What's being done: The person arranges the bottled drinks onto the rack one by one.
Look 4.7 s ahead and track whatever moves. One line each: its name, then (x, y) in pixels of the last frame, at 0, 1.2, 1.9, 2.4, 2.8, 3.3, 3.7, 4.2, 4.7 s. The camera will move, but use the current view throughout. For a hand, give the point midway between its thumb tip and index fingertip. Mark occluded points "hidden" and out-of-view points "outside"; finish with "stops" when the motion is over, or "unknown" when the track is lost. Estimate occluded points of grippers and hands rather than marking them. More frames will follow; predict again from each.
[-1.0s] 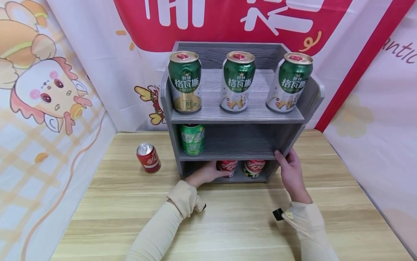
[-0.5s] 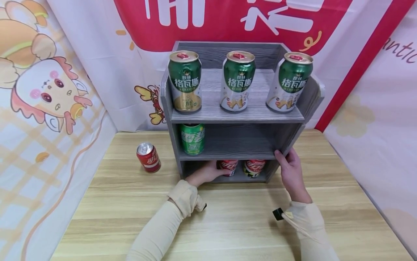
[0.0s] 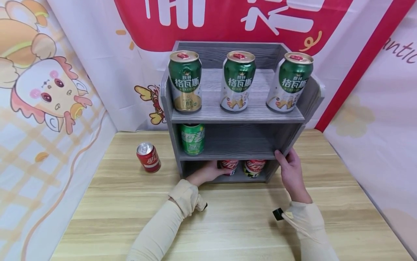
left hand: (224, 161) (225, 161) (220, 161) (216, 168) (211, 171) (204, 184) (204, 189) (196, 193) (180, 193)

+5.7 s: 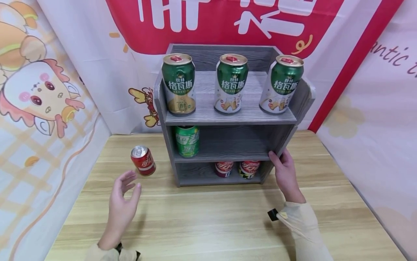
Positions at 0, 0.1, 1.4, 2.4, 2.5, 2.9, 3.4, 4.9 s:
left hand: (135, 177) (133, 176) (139, 154) (145, 154) stops

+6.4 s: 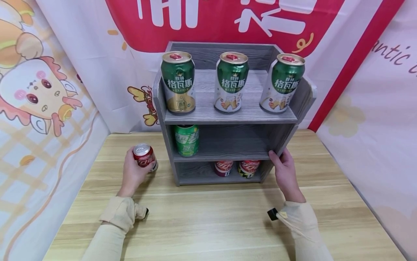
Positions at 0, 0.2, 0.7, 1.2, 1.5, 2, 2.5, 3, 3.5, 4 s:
red and silver cola can: (145, 157) (144, 158) (141, 159) (140, 161) (140, 164) (140, 169) (136, 177) (142, 186) (147, 189) (159, 188)
left hand: (143, 155) (142, 155) (140, 156) (137, 158) (138, 161) (138, 166) (134, 174) (141, 183) (147, 185) (159, 185)

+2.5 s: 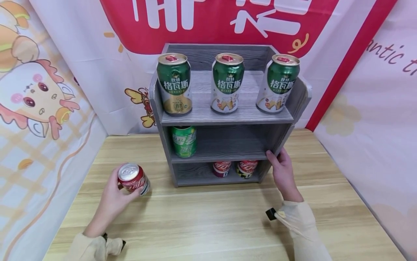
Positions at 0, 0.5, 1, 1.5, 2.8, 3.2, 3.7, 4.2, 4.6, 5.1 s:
red and silver cola can: (134, 179) (140, 188) (145, 190) (157, 190) (189, 187) (195, 185) (195, 179) (196, 176) stops
left hand: (133, 176) (140, 184) (145, 186) (157, 186) (188, 184) (193, 181) (191, 176) (193, 172) (194, 170) (194, 168)

